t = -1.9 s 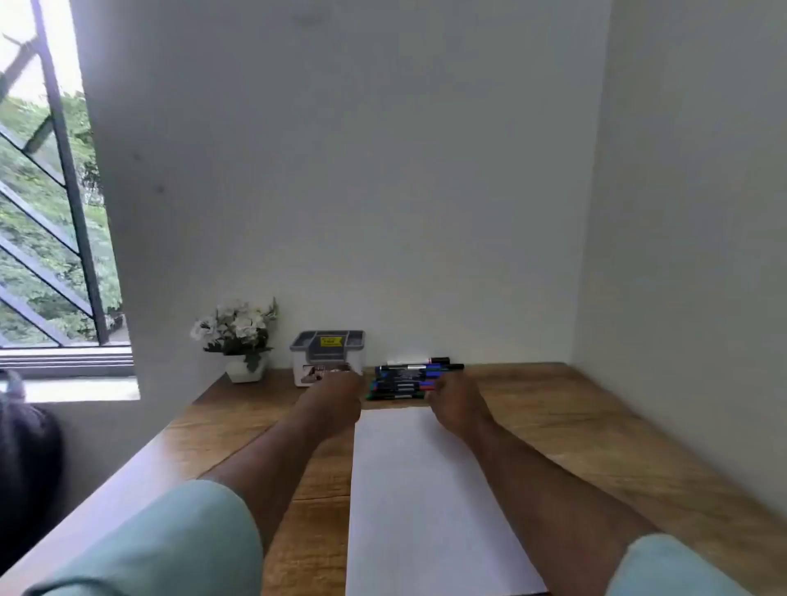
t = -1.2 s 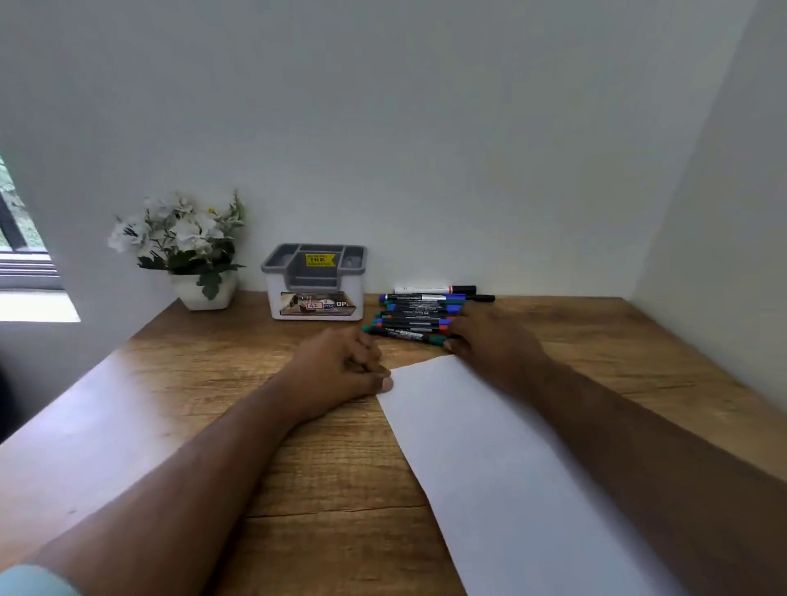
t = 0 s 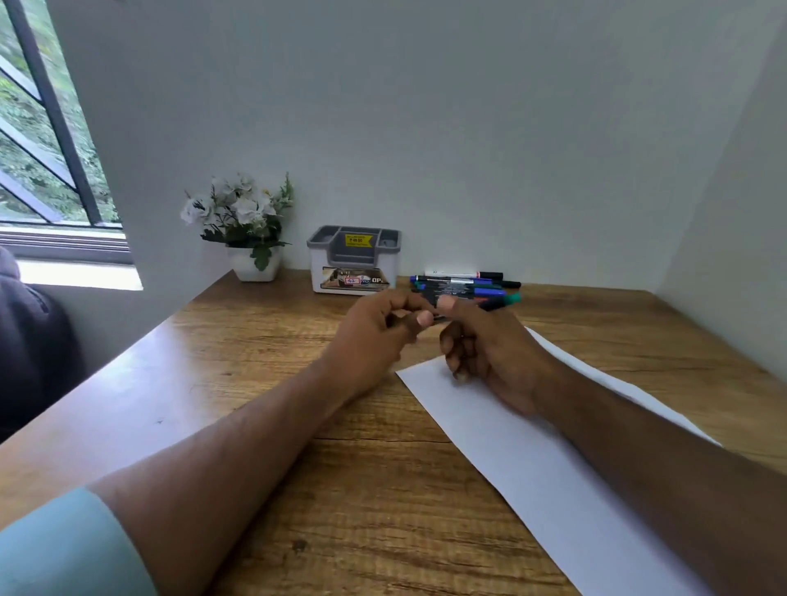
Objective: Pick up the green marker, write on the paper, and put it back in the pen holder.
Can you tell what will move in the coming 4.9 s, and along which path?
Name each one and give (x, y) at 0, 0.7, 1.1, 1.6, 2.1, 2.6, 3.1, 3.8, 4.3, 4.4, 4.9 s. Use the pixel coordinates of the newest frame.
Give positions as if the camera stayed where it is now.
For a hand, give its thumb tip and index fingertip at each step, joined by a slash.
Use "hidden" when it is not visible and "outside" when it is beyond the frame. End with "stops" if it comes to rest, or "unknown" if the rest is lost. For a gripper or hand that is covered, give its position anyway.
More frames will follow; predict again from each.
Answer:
green marker: (461, 312) (454, 336) (489, 326) (480, 333) (487, 337) (477, 351) (477, 355) (480, 350) (482, 348) stops
green marker cap: hidden (406, 339) (399, 352) (391, 369) stops
left hand: (429, 312)/(433, 315) (421, 303)/(423, 314) (378, 291)/(386, 329) (422, 397)/(434, 391) (416, 400)/(432, 391) (416, 396)/(430, 387) stops
right hand: (428, 305)/(430, 326) (445, 327)/(418, 336) (480, 318)/(451, 322) (440, 335)/(440, 344) (439, 367)/(429, 366) (430, 382)/(427, 385) (430, 387)/(427, 390) (433, 384)/(430, 387) (434, 380)/(432, 383) stops

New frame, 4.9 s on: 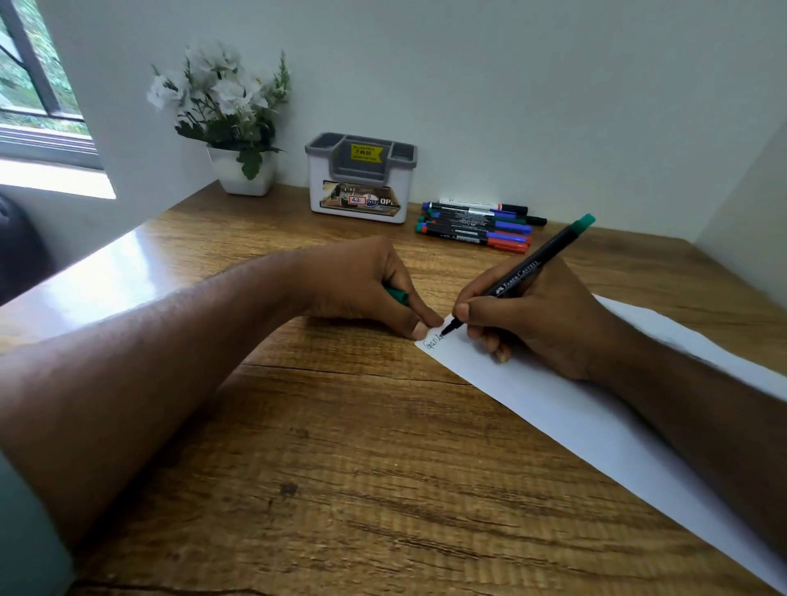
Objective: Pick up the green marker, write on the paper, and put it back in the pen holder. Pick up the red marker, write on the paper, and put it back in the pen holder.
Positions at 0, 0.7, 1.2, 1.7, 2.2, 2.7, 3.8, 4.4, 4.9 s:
green marker: (518, 275) (516, 278) (538, 256) (530, 255) (493, 253) (474, 266) (412, 131) (413, 146) (413, 146)
red marker: (472, 238) (472, 238) (472, 238) (472, 238) (472, 238) (472, 238) (472, 238) (458, 230) (488, 204)
green marker cap: (397, 294) (396, 293) (394, 283) (400, 268) (412, 268) (425, 268) (415, 121) (418, 137) (418, 137)
red marker cap: (509, 246) (509, 246) hidden hidden hidden hidden hidden hidden (492, 241)
left hand: (427, 331)/(441, 322) (428, 332)/(443, 319) (432, 330)/(452, 305) (433, 236)/(434, 253) (446, 252)/(437, 259) (449, 236)/(440, 259) (391, 212)/(397, 196) (404, 215)/(407, 217) (444, 225)/(433, 205)
right hand: (457, 310)/(454, 314) (453, 307)/(451, 313) (464, 284)/(486, 262) (481, 259)/(473, 243) (486, 244)/(473, 240) (459, 271)/(464, 267) (407, 148)/(407, 125) (475, 234)/(468, 229) (480, 217)/(486, 205)

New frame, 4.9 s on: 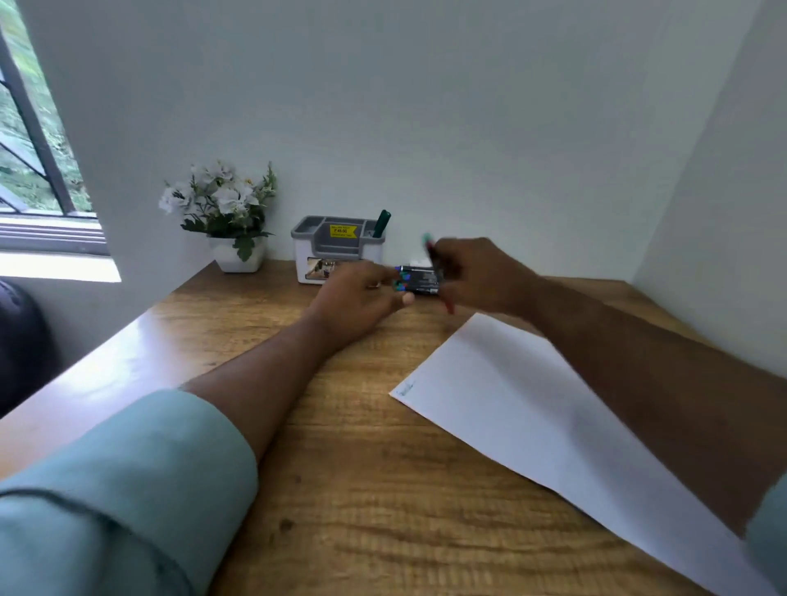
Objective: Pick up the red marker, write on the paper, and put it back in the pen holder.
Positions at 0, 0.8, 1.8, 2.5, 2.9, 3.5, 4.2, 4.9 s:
red marker: (439, 275) (473, 316) (467, 325) (464, 328) (467, 325) stops
red marker cap: (448, 302) (421, 323) (381, 344) stops
left hand: (408, 292)/(399, 275) (423, 306)/(418, 332) (408, 385)/(419, 353) stops
right hand: (437, 283)/(441, 273) (445, 314)/(421, 310) (427, 354)/(427, 357) (423, 360)/(423, 363) (426, 356)/(426, 359) (424, 357)/(424, 357) (429, 351)/(429, 354) (426, 349)/(426, 352)

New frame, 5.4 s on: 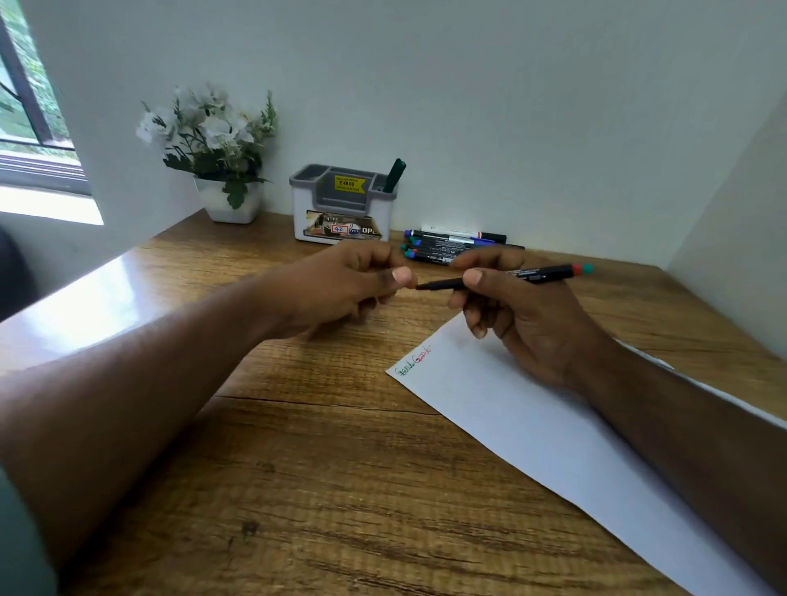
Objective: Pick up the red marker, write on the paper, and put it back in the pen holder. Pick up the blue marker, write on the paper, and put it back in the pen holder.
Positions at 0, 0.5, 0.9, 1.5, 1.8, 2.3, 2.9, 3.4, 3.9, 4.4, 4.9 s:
red marker: (505, 278) (509, 266) (495, 278) (406, 218) (416, 204) (408, 120) (399, 165) stops
blue marker: (449, 257) (449, 257) (449, 257) (449, 257) (449, 257) (449, 257) (449, 257) (442, 217) (500, 271) (513, 268) (499, 276)
red marker cap: (401, 303) (420, 294) (435, 286) (371, 235) (400, 201) (425, 87) (404, 155) stops
blue marker cap: (489, 268) (489, 268) (489, 268) (489, 268) (489, 268) (489, 268) (489, 268) (469, 273) (441, 279) (358, 261) (393, 305)
left hand: (404, 271)/(414, 286) (415, 278)/(434, 275) (435, 268)/(449, 260) (387, 236)/(381, 224) (393, 218)/(373, 183) (375, 257)/(371, 235) (379, 254)/(368, 245) (381, 238)/(369, 244) (466, 285)/(453, 288) (416, 282)/(349, 283) (421, 352)/(388, 320)
right hand: (461, 275)/(454, 267) (472, 268)/(482, 264) (449, 286)/(449, 275) (443, 280)/(446, 239) (400, 204)/(401, 199) (405, 135)/(433, 66) (427, 184)/(425, 178) (443, 234)/(447, 225) (483, 252)/(466, 277) (513, 260)/(488, 254) (462, 294)/(453, 295)

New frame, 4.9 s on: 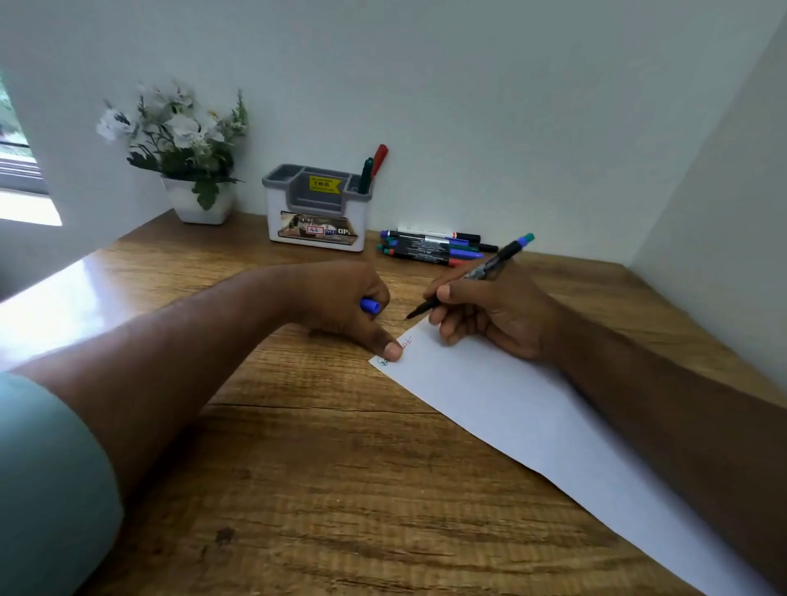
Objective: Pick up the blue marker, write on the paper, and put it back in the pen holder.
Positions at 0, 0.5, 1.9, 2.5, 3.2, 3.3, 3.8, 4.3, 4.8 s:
blue marker: (472, 276) (472, 283) (474, 280) (474, 277) (477, 276) (475, 277) (497, 248) (490, 241) (470, 268)
blue marker cap: (370, 306) (369, 304) (370, 304) (370, 305) (369, 304) (370, 305) (377, 284) (370, 281) (394, 241)
left hand: (398, 352)/(365, 321) (397, 348)/(365, 321) (396, 348)/(365, 321) (395, 348)/(365, 322) (396, 349)/(366, 322) (395, 348)/(366, 323) (405, 258)/(397, 300) (407, 263)/(421, 263) (425, 280)/(421, 254)
right hand: (437, 295)/(428, 296) (434, 302)/(433, 309) (435, 302)/(435, 308) (436, 298)/(435, 307) (438, 294)/(436, 301) (437, 296)/(435, 303) (471, 247)/(446, 251) (468, 237)/(467, 242) (434, 272)/(424, 274)

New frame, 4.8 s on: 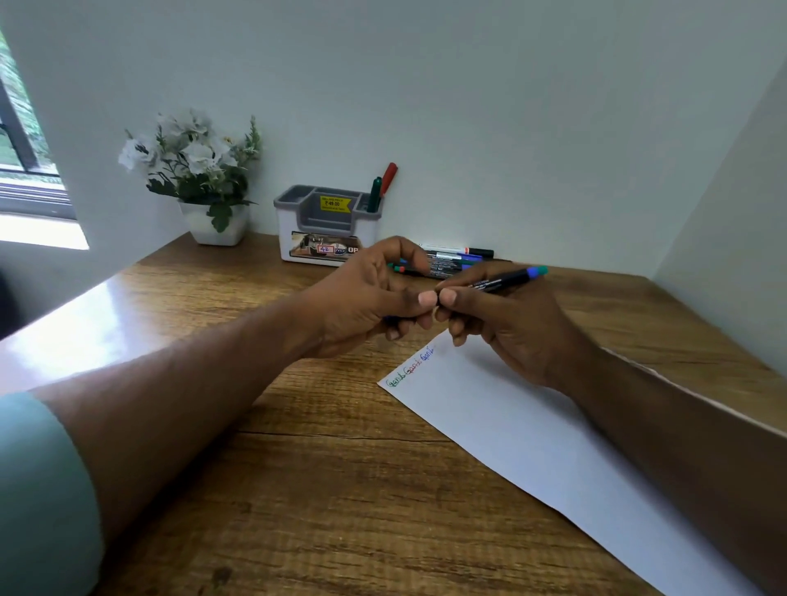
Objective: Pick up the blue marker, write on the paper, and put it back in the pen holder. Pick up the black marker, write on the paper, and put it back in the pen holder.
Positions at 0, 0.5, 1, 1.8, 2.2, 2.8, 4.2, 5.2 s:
blue marker: (480, 288) (449, 261) (419, 122) (344, 160) (347, 194) (341, 205) stops
red marker: (439, 274) (439, 274) (439, 274) (439, 274) (439, 274) (435, 273) (388, 337) (423, 269)
blue marker cap: (401, 261) (424, 220) (431, 78) (355, 120) (361, 178) (349, 199) stops
left hand: (434, 301)/(430, 273) (356, 245)/(353, 242) (359, 254)/(358, 248) (354, 252)/(357, 247) (355, 253)/(357, 247) (365, 259)/(369, 258) (416, 293)/(429, 275) (357, 250)/(351, 238)
right hand: (443, 292)/(433, 293) (437, 328)/(414, 247) (408, 163)/(443, 50) (351, 144)/(355, 112) (353, 146)/(357, 158) (451, 276)/(438, 270) (431, 294)/(426, 279) (429, 248)/(398, 260)

